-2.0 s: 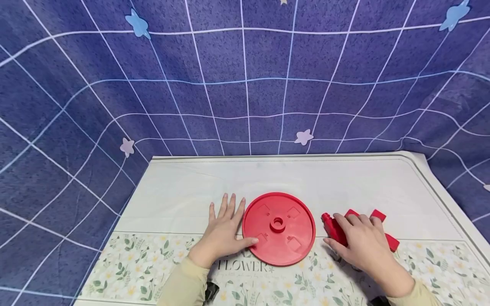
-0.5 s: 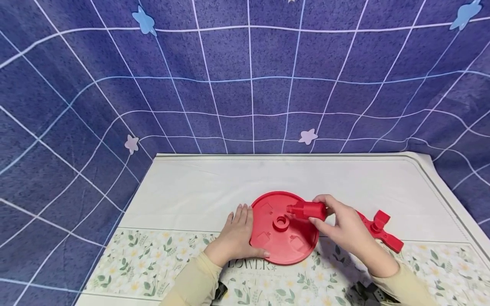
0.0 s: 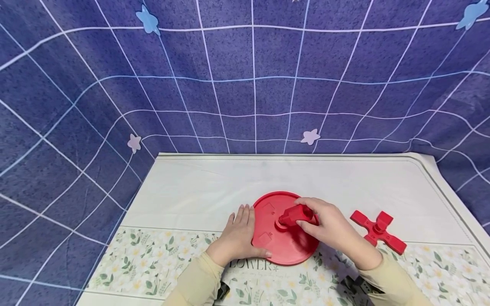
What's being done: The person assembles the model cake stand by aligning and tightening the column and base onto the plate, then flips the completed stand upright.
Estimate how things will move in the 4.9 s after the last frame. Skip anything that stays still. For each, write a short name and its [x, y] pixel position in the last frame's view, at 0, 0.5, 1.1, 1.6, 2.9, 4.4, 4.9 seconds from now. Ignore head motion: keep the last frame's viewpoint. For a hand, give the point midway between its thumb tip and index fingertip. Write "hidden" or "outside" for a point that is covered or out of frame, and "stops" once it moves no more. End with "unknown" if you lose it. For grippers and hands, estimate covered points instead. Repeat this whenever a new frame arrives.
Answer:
red cylindrical column: [296, 215] [291, 215] [284, 216] stops
right hand: [291, 213] [285, 210] [276, 210] [276, 210] [276, 210] [275, 209] [276, 213]

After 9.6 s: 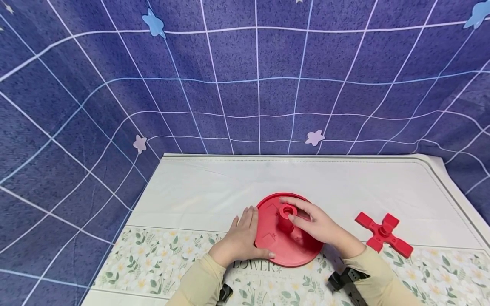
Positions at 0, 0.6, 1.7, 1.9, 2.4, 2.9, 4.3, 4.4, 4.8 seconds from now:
red cross-shaped base: [384, 233] [384, 233] [384, 233] [384, 233] [384, 233] [385, 231] [377, 215] [374, 214] [344, 209]
right hand: [280, 209] [279, 212] [279, 212] [279, 212] [296, 213] [381, 219] [385, 215] [379, 210] [346, 200]

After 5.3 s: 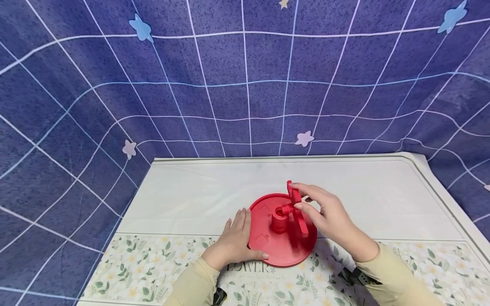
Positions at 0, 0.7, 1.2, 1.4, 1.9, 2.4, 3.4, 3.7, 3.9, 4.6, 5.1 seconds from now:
red cross-shaped base: [296, 207] [281, 205] stops
right hand: [289, 196] [261, 209] [258, 218] [259, 216] [292, 197] [299, 213] [285, 228] [301, 206] [301, 202] [295, 224] [281, 231]

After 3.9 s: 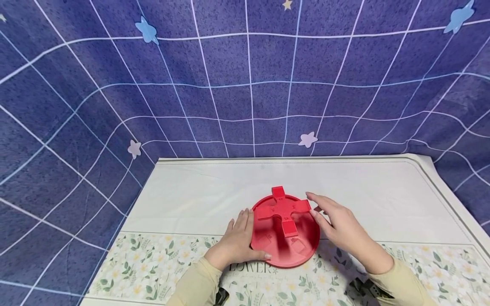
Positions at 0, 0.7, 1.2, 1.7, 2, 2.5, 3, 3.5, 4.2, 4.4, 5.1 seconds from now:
right hand: [304, 203] [297, 225] [284, 232] [296, 216] [302, 204] [299, 218] [289, 229] [286, 230] [303, 208] [303, 213] [290, 231]

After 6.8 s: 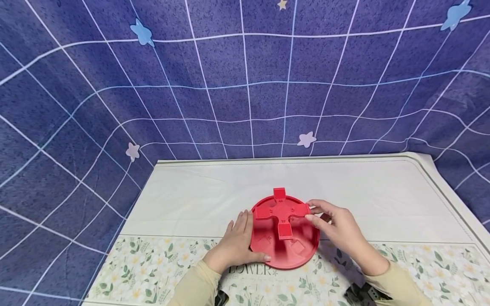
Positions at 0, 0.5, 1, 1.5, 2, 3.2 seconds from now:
round red plate: [283, 232] [283, 232] [283, 232] [283, 232] [283, 232] [286, 222]
red cross-shaped base: [282, 210] [282, 210] [282, 211] [282, 210] [282, 210] [284, 178]
right hand: [301, 211] [300, 213] [301, 213] [302, 231] [300, 232] [315, 216]

